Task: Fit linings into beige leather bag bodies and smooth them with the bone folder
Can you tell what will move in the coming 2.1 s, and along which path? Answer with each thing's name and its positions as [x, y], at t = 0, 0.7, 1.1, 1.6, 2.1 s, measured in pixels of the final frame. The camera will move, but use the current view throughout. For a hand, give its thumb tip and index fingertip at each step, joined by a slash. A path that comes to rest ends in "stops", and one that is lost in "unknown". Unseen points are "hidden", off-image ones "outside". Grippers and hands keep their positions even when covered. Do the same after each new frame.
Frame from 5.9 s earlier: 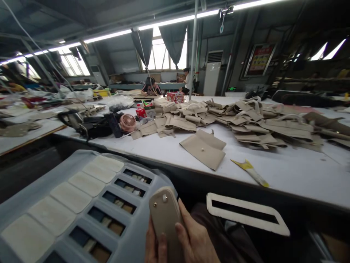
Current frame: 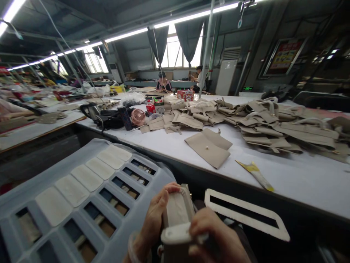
beige leather bag with studded base: [178, 218] [178, 210] [184, 218] [179, 214] [179, 211]
left hand: [167, 192]/[178, 192] [156, 188]/[177, 198] [177, 194]/[181, 199] [170, 191]/[172, 187] [177, 189]/[173, 188]

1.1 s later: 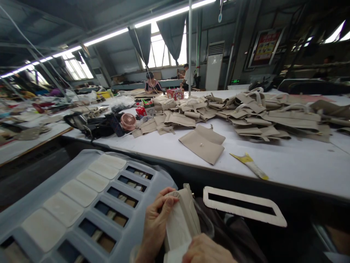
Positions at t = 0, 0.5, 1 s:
beige leather bag with studded base: [181, 223] [176, 219] [176, 216]
left hand: [172, 198]/[177, 203] [164, 197]/[167, 191] [171, 194]/[168, 193]

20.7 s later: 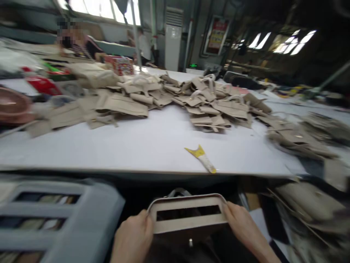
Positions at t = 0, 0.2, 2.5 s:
cream slotted oval lining frame: [188, 213] [176, 211] [171, 228]
beige leather bag body with clasp: [188, 225] [174, 216] [163, 238]

